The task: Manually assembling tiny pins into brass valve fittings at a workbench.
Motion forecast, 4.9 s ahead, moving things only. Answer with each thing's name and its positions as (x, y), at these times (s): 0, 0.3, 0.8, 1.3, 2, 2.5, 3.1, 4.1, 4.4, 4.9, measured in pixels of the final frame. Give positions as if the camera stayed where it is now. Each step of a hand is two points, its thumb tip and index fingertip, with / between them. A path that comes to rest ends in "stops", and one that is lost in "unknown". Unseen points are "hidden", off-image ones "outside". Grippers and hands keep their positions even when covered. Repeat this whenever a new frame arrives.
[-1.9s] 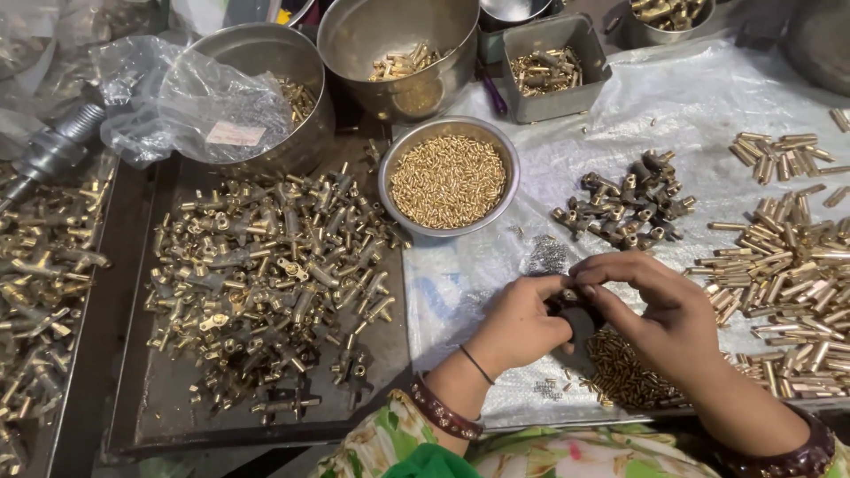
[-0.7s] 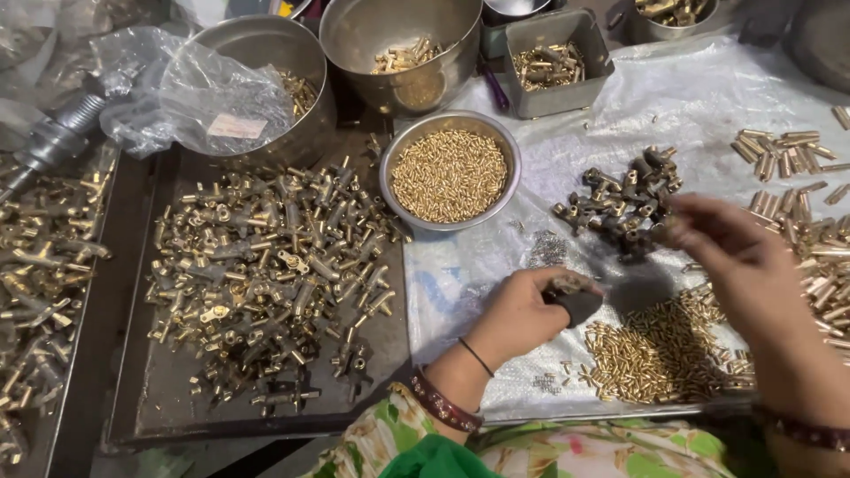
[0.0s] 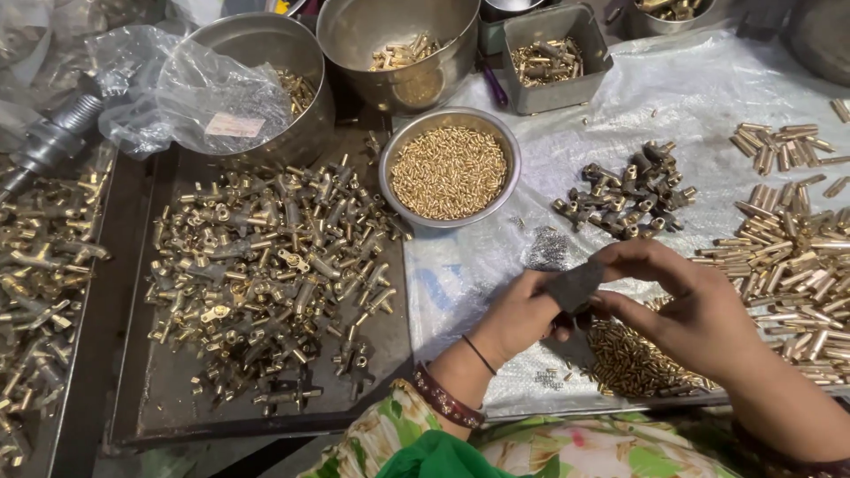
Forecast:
brass valve fitting: (574, 311) (578, 295) (574, 310) (550, 296) (565, 302) (567, 305) hidden hidden hidden hidden
brass valve fitting: hidden hidden hidden hidden hidden hidden (562, 281) (573, 296) (573, 294) (563, 273)
left hand: (577, 290)/(586, 300) (580, 322)/(595, 303) (571, 293)/(594, 303) (557, 255)/(576, 287) (557, 276)/(576, 297) (566, 264)/(583, 293) (570, 299)/(583, 254) (580, 319)/(590, 292) (577, 323)/(598, 296) (582, 291)/(598, 271)
right hand: (608, 302)/(607, 260) (612, 290)/(623, 254) (621, 295)/(618, 253) (634, 338)/(620, 308) (591, 305)/(589, 286) (599, 301)/(603, 283) (624, 264)/(626, 232) (606, 298)/(605, 279) (604, 298)/(610, 284) (759, 209)/(762, 198)

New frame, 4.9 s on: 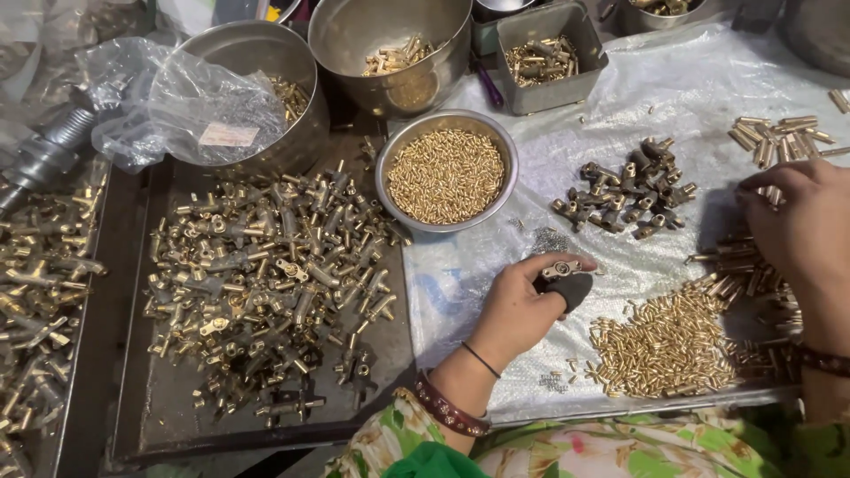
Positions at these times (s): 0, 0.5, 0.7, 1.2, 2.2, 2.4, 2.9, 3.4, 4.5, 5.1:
brass valve fitting: (559, 271) (581, 295) (581, 296) (550, 297) (557, 295) (561, 298) (559, 286) hidden hidden hidden
left hand: (579, 288)/(594, 268) (578, 323)/(587, 286) (582, 324)/(594, 303) (561, 272)/(580, 284) (543, 280)/(563, 290) (555, 268)/(567, 294) (545, 241)/(583, 291) (564, 271)/(587, 290) (522, 240)/(539, 248) (510, 245)/(533, 229)
right hand: (755, 199)/(759, 189) (617, 269)/(609, 257) (614, 282)/(605, 267) (610, 326)/(599, 304) (582, 298)/(577, 280) (582, 299)/(580, 281) (652, 252)/(656, 219) (657, 242)/(660, 218) (537, 388)/(522, 355) (582, 241)/(577, 217)

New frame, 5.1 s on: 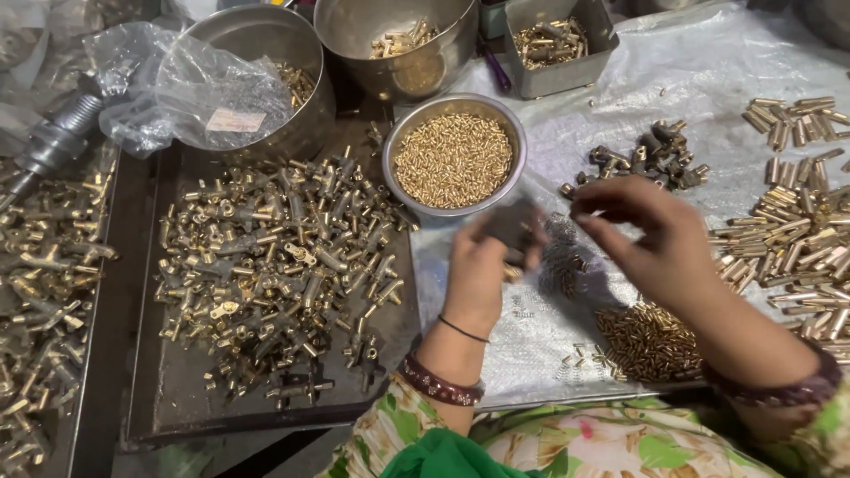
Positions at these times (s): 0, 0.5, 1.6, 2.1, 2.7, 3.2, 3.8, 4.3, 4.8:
brass valve fitting: (521, 236) (483, 218) (582, 286) (583, 288) (580, 284) (581, 290) (563, 280) (547, 272) (549, 270)
left hand: (512, 229)/(535, 212) (509, 231)/(498, 203) (592, 309)/(595, 284) (589, 312)/(597, 282) (583, 308)/(597, 285) (587, 313)/(593, 287) (570, 283)/(585, 286) (549, 241)/(564, 259) (543, 251)/(563, 268)
right hand: (585, 223)/(580, 199) (570, 357)/(545, 329) (620, 298)/(618, 273) (617, 299)/(613, 275) (735, 235)/(744, 224) (622, 272)/(612, 258) (640, 276)/(629, 247) (626, 294)/(631, 270) (588, 274)/(580, 255)

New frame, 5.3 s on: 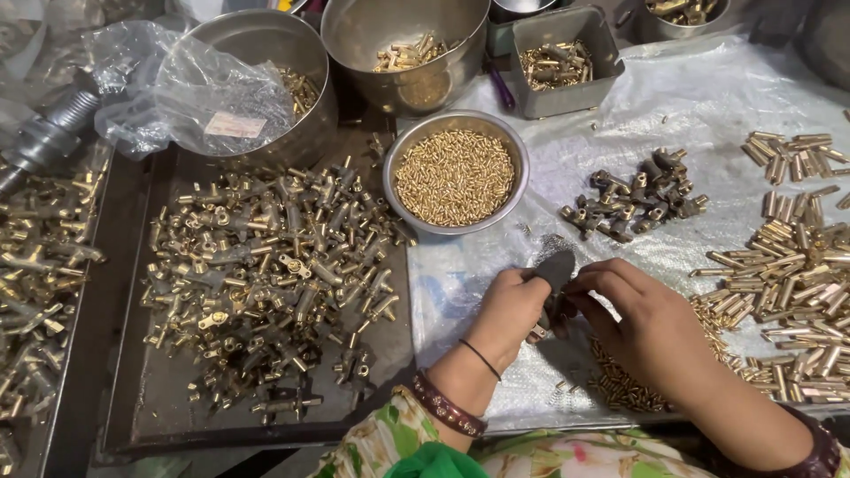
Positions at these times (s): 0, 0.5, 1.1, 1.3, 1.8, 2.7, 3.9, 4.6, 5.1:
brass valve fitting: (574, 216) (574, 216) (573, 214) (571, 214) (555, 256) (587, 297) (589, 302) stops
left hand: (548, 281)/(559, 297) (545, 266)/(570, 261) (581, 280)/(572, 273) (576, 276)/(567, 270) (572, 278)/(567, 236) (586, 323)/(601, 269) (600, 325)/(605, 289) (594, 328)/(600, 306) (589, 331)/(592, 308)
right hand: (581, 306)/(577, 288) (605, 227)/(612, 202) (585, 224)/(585, 202) (583, 226)/(582, 204) (605, 287)/(601, 270) (613, 316)/(611, 292) (642, 294)/(630, 277) (637, 287)/(624, 276) (625, 300)/(611, 287)

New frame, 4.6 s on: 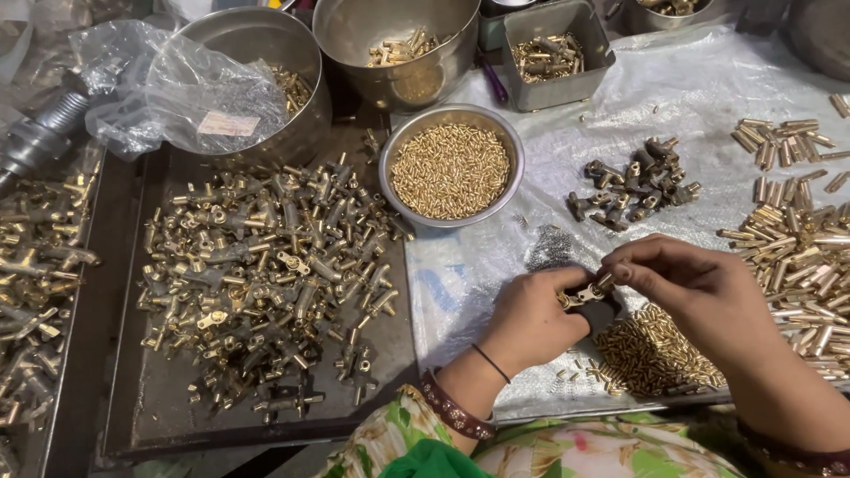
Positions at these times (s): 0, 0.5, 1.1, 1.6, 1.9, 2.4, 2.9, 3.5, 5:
brass valve fitting: (584, 295) (579, 294) (561, 289) (543, 273) (547, 279) (552, 282) (562, 288) hidden hidden
left hand: (588, 314)/(594, 292) (583, 317)/(585, 295) (565, 259)/(583, 279) (536, 238)/(561, 262) (546, 244)/(568, 265) (543, 263)/(558, 272) (550, 270)/(563, 273) (217, 261)/(186, 223) (558, 380)/(557, 318)
right hand: (629, 271)/(616, 261) (617, 284)/(603, 272) (632, 283)/(623, 263) (599, 338)/(580, 308) (602, 280)/(596, 260) (578, 293)/(578, 271) (578, 302)/(589, 286) (634, 275)/(630, 256) (634, 340)/(619, 315)

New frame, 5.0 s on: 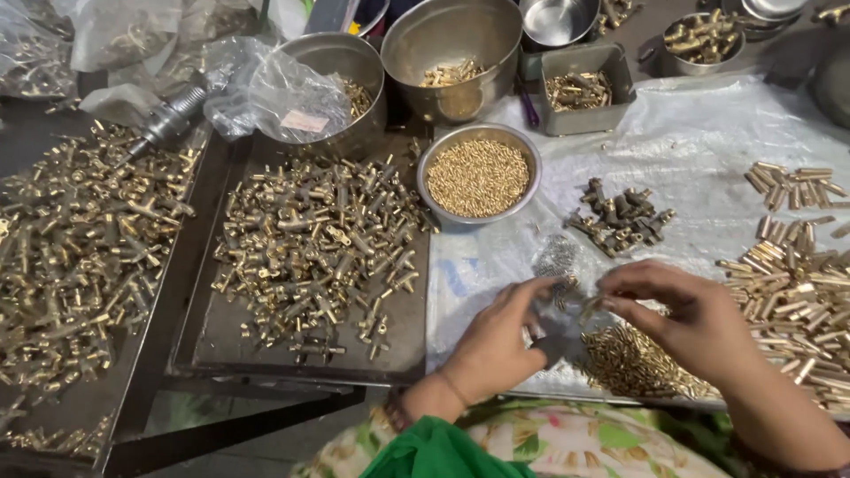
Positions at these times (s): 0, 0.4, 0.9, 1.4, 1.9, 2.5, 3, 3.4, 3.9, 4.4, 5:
brass valve fitting: (560, 289) (557, 259) (589, 289) (570, 277) (573, 275) (590, 299) (558, 282) (553, 281) (564, 306) hidden hidden
brass tube: hidden hidden hidden hidden (616, 251) (598, 284) hidden hidden hidden hidden hidden
left hand: (541, 334)/(547, 282) (556, 288)/(563, 254) (589, 312)/(602, 291) (581, 296)/(589, 279) (574, 297)/(580, 271) (600, 320)/(605, 307) (556, 256)/(575, 283) (544, 255)/(568, 284) (558, 284)/(573, 293) (562, 280)/(567, 303) (570, 285)/(582, 289)
right hand: (615, 312)/(604, 289) (622, 280)/(629, 271) (621, 279)/(616, 265) (717, 257)/(714, 236) (630, 261)/(622, 246) (612, 286)/(602, 274) (595, 335)/(581, 316) (597, 327)/(580, 306) (583, 290)/(582, 274) (631, 254)/(631, 235) (645, 253)/(639, 237)

